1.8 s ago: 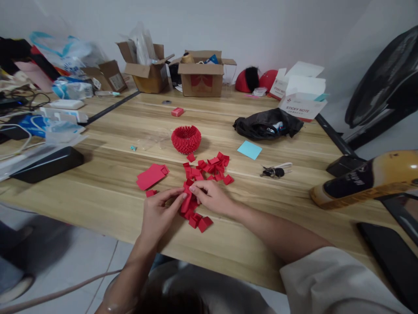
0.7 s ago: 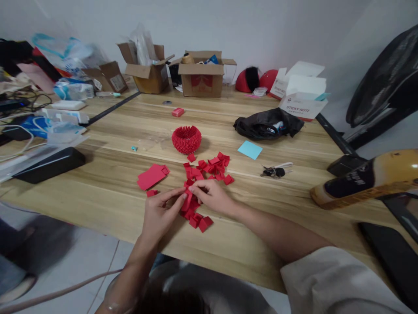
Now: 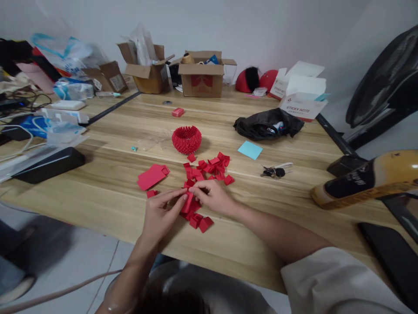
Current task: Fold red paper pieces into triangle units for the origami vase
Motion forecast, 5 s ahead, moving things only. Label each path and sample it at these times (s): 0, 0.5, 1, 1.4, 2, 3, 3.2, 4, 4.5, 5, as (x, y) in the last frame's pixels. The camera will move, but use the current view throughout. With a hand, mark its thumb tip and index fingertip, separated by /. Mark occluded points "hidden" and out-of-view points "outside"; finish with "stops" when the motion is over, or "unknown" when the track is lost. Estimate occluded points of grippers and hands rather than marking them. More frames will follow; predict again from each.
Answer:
red paper strip: (188, 201) (187, 200) (188, 200) (187, 200) (187, 201) (186, 195) (187, 194) (188, 191) stops
right hand: (190, 190)/(195, 201) (188, 191)/(194, 201) (189, 191)/(195, 201) (188, 191)/(195, 201) (187, 194)/(196, 203) (188, 193)/(192, 201) (188, 191)/(192, 200) (188, 192)/(192, 201) (187, 195)/(190, 202) (185, 197)/(189, 204)

